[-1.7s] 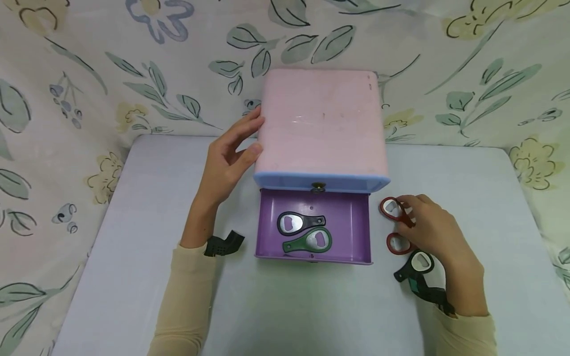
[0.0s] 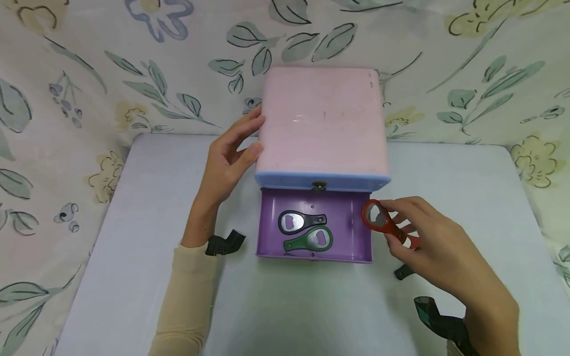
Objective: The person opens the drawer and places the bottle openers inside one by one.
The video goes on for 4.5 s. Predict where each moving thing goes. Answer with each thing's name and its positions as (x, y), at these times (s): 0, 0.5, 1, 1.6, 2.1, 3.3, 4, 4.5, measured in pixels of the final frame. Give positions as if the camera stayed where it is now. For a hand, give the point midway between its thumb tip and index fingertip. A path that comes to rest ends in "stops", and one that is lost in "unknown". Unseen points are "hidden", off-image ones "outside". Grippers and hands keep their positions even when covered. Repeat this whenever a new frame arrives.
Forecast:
red bottle opener: (382, 221) (357, 220) (340, 215) (339, 214) stops
right hand: (384, 226) (364, 225) (348, 218) (340, 217) (346, 224) (333, 247) (292, 298) (304, 280)

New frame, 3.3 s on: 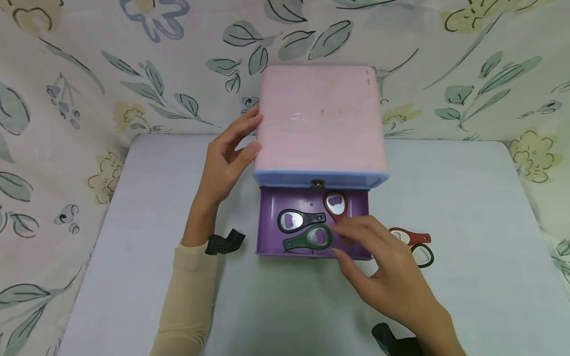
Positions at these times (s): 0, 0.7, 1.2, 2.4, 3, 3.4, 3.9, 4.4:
purple drawer: (313, 223) (313, 223) (313, 223) (313, 223) (314, 223) (317, 215) (317, 209) (314, 201)
right hand: (331, 244) (292, 295) (304, 277) (309, 270) (307, 267) (313, 255) (314, 243) (310, 226)

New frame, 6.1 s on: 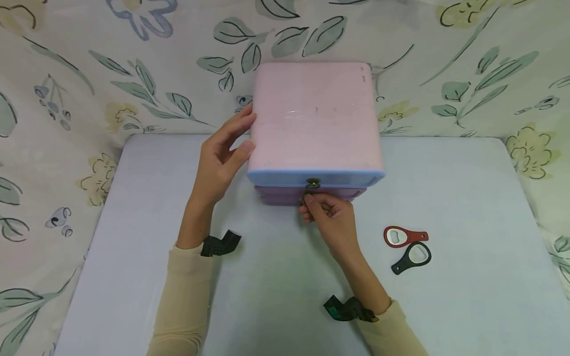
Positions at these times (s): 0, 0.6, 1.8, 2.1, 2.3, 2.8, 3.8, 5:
purple drawer: (307, 202) (307, 202) (307, 202) (306, 202) (306, 202) (307, 205) (307, 213) (307, 222)
right hand: (303, 201) (306, 208) (304, 214) (299, 211) (300, 209) (300, 215) (302, 237) (302, 255)

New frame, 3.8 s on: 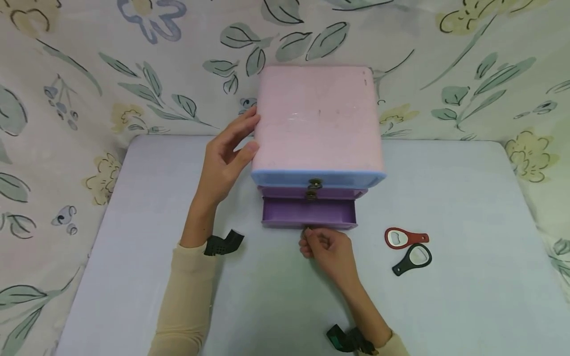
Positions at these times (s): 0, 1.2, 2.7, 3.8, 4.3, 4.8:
purple drawer: (309, 214) (309, 223) (309, 230) stops
right hand: (304, 238) (304, 255) (305, 274) (371, 275) (389, 263) (399, 256)

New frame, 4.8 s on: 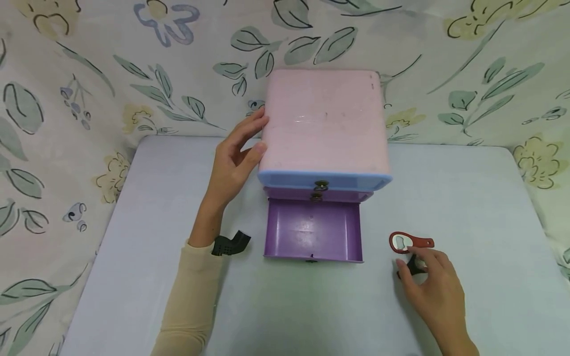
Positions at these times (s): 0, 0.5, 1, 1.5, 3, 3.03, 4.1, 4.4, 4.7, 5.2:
black bottle opener: (417, 264) (418, 264) (422, 265) (425, 270) (379, 243) (377, 242) (328, 226) (314, 226) stops
right hand: (404, 260) (414, 260) (424, 264) (427, 268) (376, 242) (375, 241) (328, 227) (319, 227) (319, 229) (343, 236)

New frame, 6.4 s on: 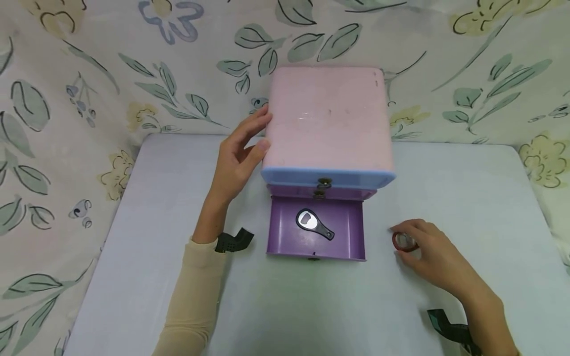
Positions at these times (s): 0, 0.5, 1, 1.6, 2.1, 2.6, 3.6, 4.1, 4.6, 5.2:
red bottle opener: (408, 241) (408, 247) (401, 248) (394, 246) (389, 245) (375, 238) (323, 234) (310, 235) (306, 243) (309, 244)
right hand: (396, 245) (402, 248) (403, 252) (393, 249) (386, 248) (371, 242) (324, 234) (311, 236) (306, 235) (317, 238)

